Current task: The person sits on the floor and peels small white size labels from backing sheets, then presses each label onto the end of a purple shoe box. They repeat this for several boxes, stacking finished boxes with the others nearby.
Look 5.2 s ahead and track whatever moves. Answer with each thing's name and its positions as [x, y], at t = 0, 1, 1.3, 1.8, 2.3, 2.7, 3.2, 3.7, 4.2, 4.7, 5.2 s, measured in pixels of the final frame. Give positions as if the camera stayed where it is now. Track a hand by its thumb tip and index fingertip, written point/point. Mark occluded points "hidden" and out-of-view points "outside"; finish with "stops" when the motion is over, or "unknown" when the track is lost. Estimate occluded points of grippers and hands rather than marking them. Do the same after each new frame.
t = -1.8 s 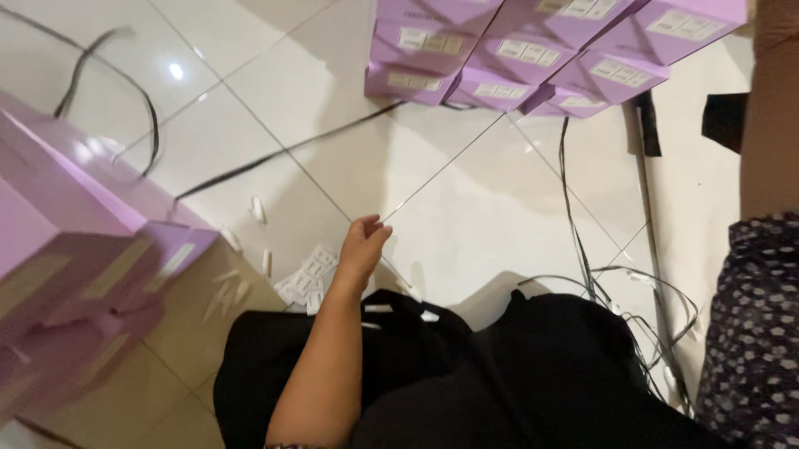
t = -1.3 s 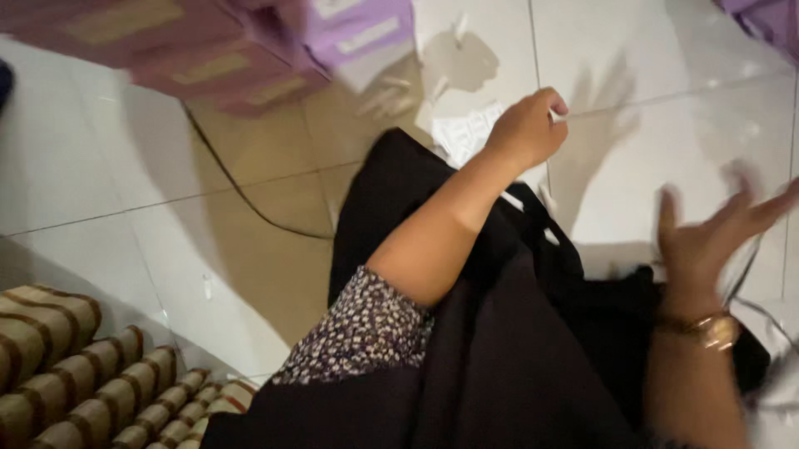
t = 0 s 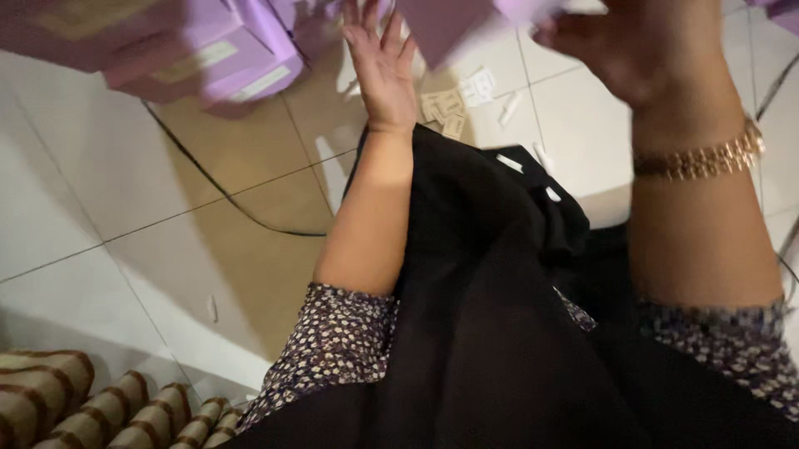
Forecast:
purple shoe box: [462, 22] [698, 112] [705, 126] [696, 143] [716, 131] [782, 103] outside stops
white size label: hidden hidden hidden [447, 65] [467, 57] [563, 100] outside outside outside outside outside
left hand: [348, 33]/outside [470, 114]/[447, 75] [454, 105]/[434, 74] [449, 84]/[436, 73] [476, 81]/[471, 71] [476, 74]/[461, 71] [783, 199]/outside outside outside [793, 199]/[793, 191] [769, 209]/[759, 211]
right hand: outside outside/[791, 144] outside/[791, 129] outside/[790, 136] outside outside outside outside outside outside outside

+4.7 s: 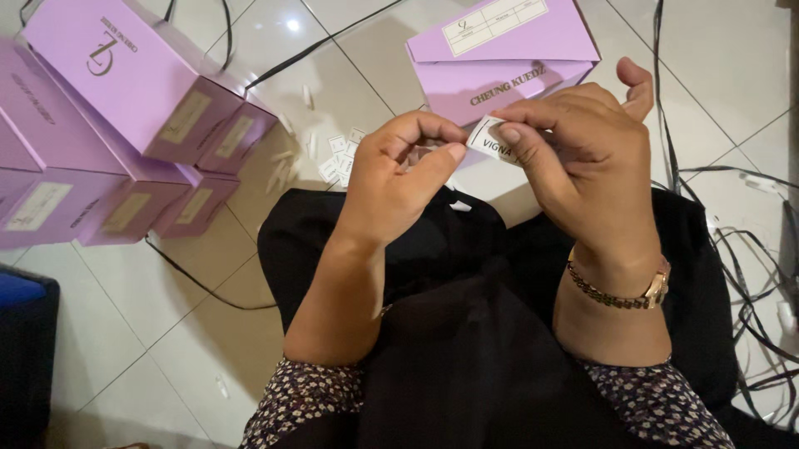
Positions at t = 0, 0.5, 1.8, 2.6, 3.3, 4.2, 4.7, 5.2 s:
white size label: [499, 141] [489, 149] [450, 143] [446, 143] [651, 49] [485, 110] [409, 116] [446, 120]
left hand: [455, 151]/[460, 143] [458, 165]/[460, 168] [440, 151]/[440, 150] [444, 167]/[444, 156] [355, 177]/[353, 178] [406, 178]/[402, 174] [381, 162]/[386, 157] [405, 144]/[399, 132]
right hand: [500, 127]/[499, 133] [488, 140]/[493, 136] [449, 155]/[448, 140] [461, 154]/[469, 152] [724, 66]/[696, 100] [504, 122]/[508, 131] [394, 238]/[409, 174] [493, 97]/[506, 100]

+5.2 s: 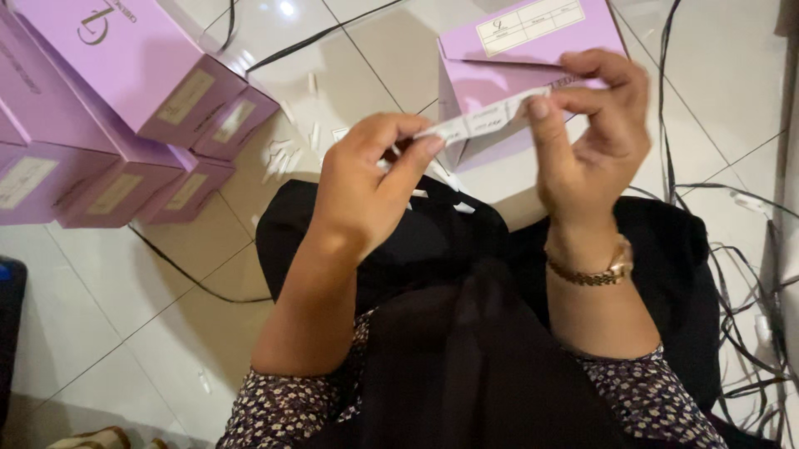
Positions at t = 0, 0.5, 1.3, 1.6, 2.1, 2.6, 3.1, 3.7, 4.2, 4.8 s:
purple shoe box: [527, 65] [531, 82] [532, 158] [539, 150] stops
white size label: [483, 120] [540, 17] [532, 126] [544, 117] [545, 116] [549, 117] [552, 121] [551, 117] [550, 119] [555, 116]
left hand: [441, 142]/[435, 129] [487, 19]/outside [490, 134]/[471, 91] [501, 125]/[483, 85] [502, 125]/[484, 91] [504, 126]/[487, 93] [509, 126]/[493, 98] stops
right hand: [533, 101]/[542, 104] outside/[615, 2] [572, 95]/[586, 109] [586, 85]/[597, 103] [586, 87]/[599, 102] [586, 90]/[601, 111] [591, 97]/[606, 115] [593, 95]/[602, 111] [592, 98]/[602, 114] [583, 100]/[602, 112]

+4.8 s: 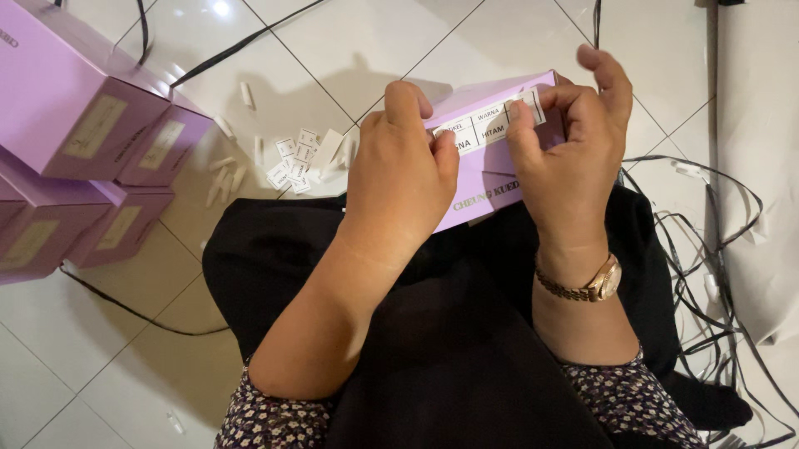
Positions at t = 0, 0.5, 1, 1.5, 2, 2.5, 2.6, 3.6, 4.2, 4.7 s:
purple shoe box: [484, 155] [489, 153] [480, 151] [474, 148] [457, 158] [444, 152] [454, 106] hidden hidden hidden
white size label: [489, 123] [483, 124] [475, 121] [477, 116] [468, 118] [454, 110] [506, 62] hidden hidden hidden
left hand: [447, 138]/[422, 112] [446, 137]/[421, 110] [445, 135]/[384, 98] [447, 133]/[422, 93] [440, 137]/[407, 98] [349, 139]/[337, 107] [327, 125]/[316, 116] [358, 118]/[352, 117] [366, 113]/[363, 114] [345, 99]/[335, 87]
right hand: [516, 104]/[536, 114] [503, 104]/[559, 64] [508, 106]/[532, 65] [513, 91]/[537, 57] [473, 130]/[519, 39] [483, 209]/[455, 98] [481, 214]/[535, 25] unknown

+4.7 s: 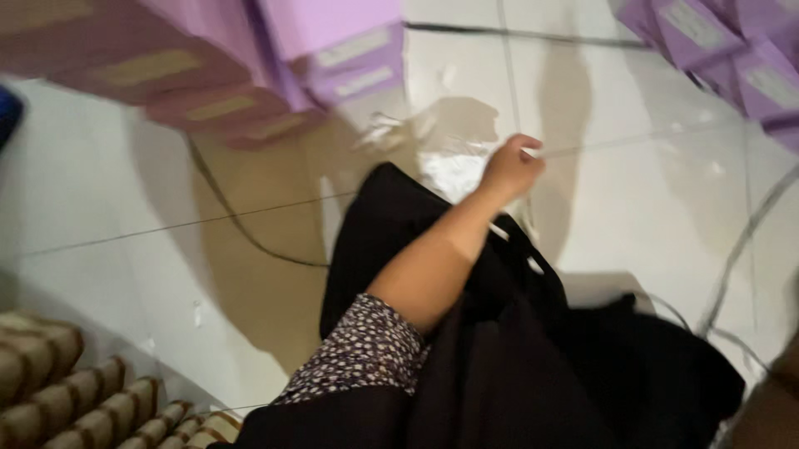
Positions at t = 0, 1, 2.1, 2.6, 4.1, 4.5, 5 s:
purple shoe box: [337, 27] [334, 32] [663, 235] [665, 246] [672, 245] stops
left hand: [541, 158]/[535, 139] [315, 29]/[278, 18] unknown
right hand: [746, 219]/[757, 224] [361, 68]/outside [771, 306]/[743, 270] [675, 283]/[754, 282] [719, 331]/[692, 319] [711, 350]/[678, 310] [694, 313]/[699, 297]

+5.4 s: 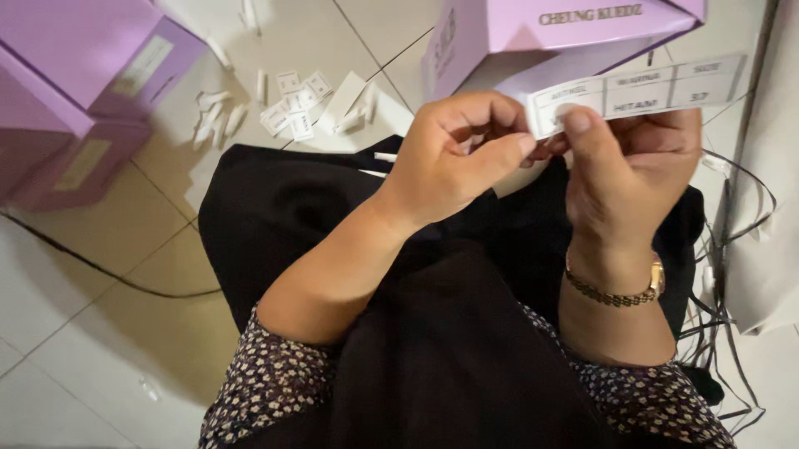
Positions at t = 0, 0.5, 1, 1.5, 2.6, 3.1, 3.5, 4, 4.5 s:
white size label: [637, 95] [617, 92] [611, 94] [615, 94] [560, 93] [573, 159] [707, 78] [687, 98] [598, 93]
left hand: [525, 143]/[534, 142] [523, 145]/[530, 151] [521, 149]/[526, 154] [517, 149]/[525, 151] [522, 154]/[523, 150] [513, 175]/[507, 173] [415, 153]/[413, 147] [559, 214]/[532, 187] [546, 130]/[547, 114]
right hand: [580, 111]/[610, 90] [571, 113]/[599, 90] [565, 118]/[592, 96] [567, 118]/[593, 100] [532, 152]/[555, 140] [601, 144]/[608, 151] [764, 97]/[739, 114] [731, 113]/[726, 118] [580, 197]/[605, 148]

